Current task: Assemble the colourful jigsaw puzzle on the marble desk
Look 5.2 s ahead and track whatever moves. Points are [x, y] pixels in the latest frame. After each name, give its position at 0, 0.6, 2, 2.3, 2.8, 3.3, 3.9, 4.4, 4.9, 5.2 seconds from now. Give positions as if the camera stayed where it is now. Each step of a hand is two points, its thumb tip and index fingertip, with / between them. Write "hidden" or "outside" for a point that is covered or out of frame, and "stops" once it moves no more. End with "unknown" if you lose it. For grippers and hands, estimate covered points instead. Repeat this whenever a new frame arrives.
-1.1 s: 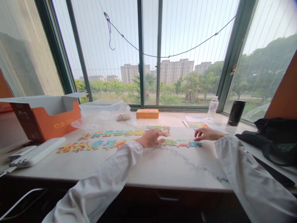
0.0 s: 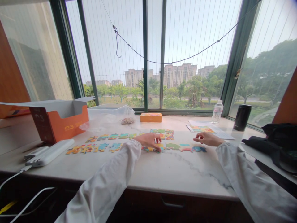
teal and green jigsaw piece: [154, 131] [154, 131] [154, 131] [154, 131] [154, 131] [154, 131] [153, 132] [153, 131] [152, 121] [162, 119]
left hand: [161, 152]/[160, 143] [161, 157]/[159, 146] [155, 154]/[156, 145] [158, 155]/[159, 145] [155, 136]/[153, 135] [147, 134]/[149, 134] [150, 134]/[151, 135] [148, 135]/[150, 134] [147, 129]/[149, 120] [152, 130]/[158, 118]
right hand: [192, 139]/[197, 142] [192, 139]/[196, 142] [193, 139]/[196, 142] [193, 139]/[197, 142] [192, 137]/[195, 140] [167, 132]/[167, 134] [151, 134]/[154, 131] [150, 133]/[155, 129] [150, 123]/[152, 122] [160, 117]/[162, 119]

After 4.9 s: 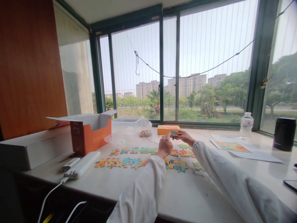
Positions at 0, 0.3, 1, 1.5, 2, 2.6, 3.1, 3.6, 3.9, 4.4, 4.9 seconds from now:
teal and green jigsaw piece: [174, 134] [187, 133] [208, 151] [205, 149] [204, 151] [204, 151] [204, 151] [205, 151] [205, 151] [225, 144] [253, 170]
left hand: [169, 142]/[171, 133] [178, 145]/[183, 132] [197, 159]/[205, 148] [199, 158]/[203, 148] [201, 156]/[202, 146] [200, 156]/[201, 146] [200, 156]/[202, 147] [200, 156]/[201, 147] [201, 156]/[202, 146] [203, 155]/[205, 153] [204, 168]/[208, 167]
right hand: [172, 136]/[173, 135] [185, 130]/[186, 133] [206, 147]/[206, 144] [204, 146]/[203, 145] [203, 148]/[202, 146] [202, 149]/[202, 146] [204, 149]/[200, 145] [204, 149]/[201, 145] [204, 149]/[201, 145] [226, 142]/[222, 142] [244, 162]/[246, 164]

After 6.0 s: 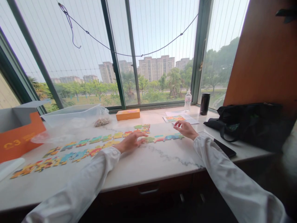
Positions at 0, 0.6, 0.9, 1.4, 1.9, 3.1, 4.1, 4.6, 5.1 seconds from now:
green jigsaw piece: [138, 127] [138, 127] [138, 127] [138, 129] [133, 124] [149, 134] stops
left hand: [146, 140]/[149, 137] [131, 134]/[134, 130] [129, 135]/[134, 130] [130, 136]/[134, 132] [128, 132]/[129, 124] [144, 135]/[146, 133] stops
right hand: [174, 127]/[175, 127] [150, 128]/[151, 128] [138, 127]/[140, 124] [138, 132]/[141, 127] [132, 127]/[136, 122] [151, 136]/[152, 130] [152, 139]/[150, 129] stops

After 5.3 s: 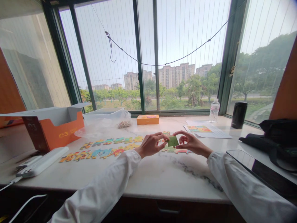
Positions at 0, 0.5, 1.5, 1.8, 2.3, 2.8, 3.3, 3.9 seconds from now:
green jigsaw piece: [173, 141] [173, 141] [214, 150] [212, 148] [213, 149] [213, 149] [212, 148] hidden
left hand: [166, 143]/[168, 141] [167, 142]/[169, 139] [166, 152]/[168, 150] [164, 151]/[165, 149] [164, 151]/[166, 150] [163, 150]/[165, 149] [163, 149]/[165, 149] [153, 143]/[155, 138]
right hand: [177, 148]/[174, 136] [179, 148]/[175, 137] [212, 147]/[215, 144] [208, 147]/[210, 144] [211, 148]/[212, 145] [211, 148]/[211, 144] [203, 147]/[205, 143] [180, 141]/[180, 138]

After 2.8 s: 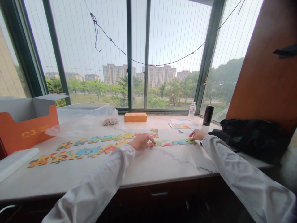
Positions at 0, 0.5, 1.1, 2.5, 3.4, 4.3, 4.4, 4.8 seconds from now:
teal and green jigsaw piece: [187, 142] [187, 142] [187, 142] [187, 142] hidden hidden [176, 137] [175, 136]
green jigsaw piece: [193, 142] [192, 141] hidden [193, 144] hidden hidden [181, 137] [178, 136]
joined strip of jigsaw pieces: [168, 143] [168, 143] [168, 143] [168, 143] [168, 143] [161, 139] [160, 138] [157, 138]
left hand: [154, 145]/[155, 145] [154, 145]/[155, 144] [144, 139]/[145, 135] [140, 141]/[140, 138] [141, 140]/[141, 136] unknown
right hand: [190, 141]/[190, 138] [185, 141]/[186, 138] [168, 137]/[167, 134] [146, 136]/[145, 130] [152, 127]/[151, 124] unknown

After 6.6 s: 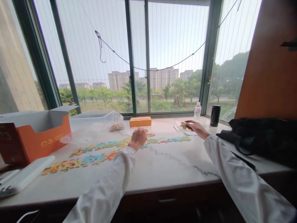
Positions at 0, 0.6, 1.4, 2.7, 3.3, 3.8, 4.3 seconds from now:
green and orange jigsaw piece: [184, 125] [192, 144] [190, 143] stops
left hand: [145, 134]/[148, 134] [183, 143]/[187, 142] [184, 144]/[186, 144] [144, 136]/[147, 134] [144, 140]/[146, 138] [138, 139]/[141, 137] [140, 140]/[143, 138]
right hand: [184, 124]/[184, 124] [189, 142]/[190, 141] [191, 142]/[191, 142] [186, 137]/[186, 137] [179, 138]/[178, 138] [151, 135]/[151, 135] [151, 138]/[152, 135]

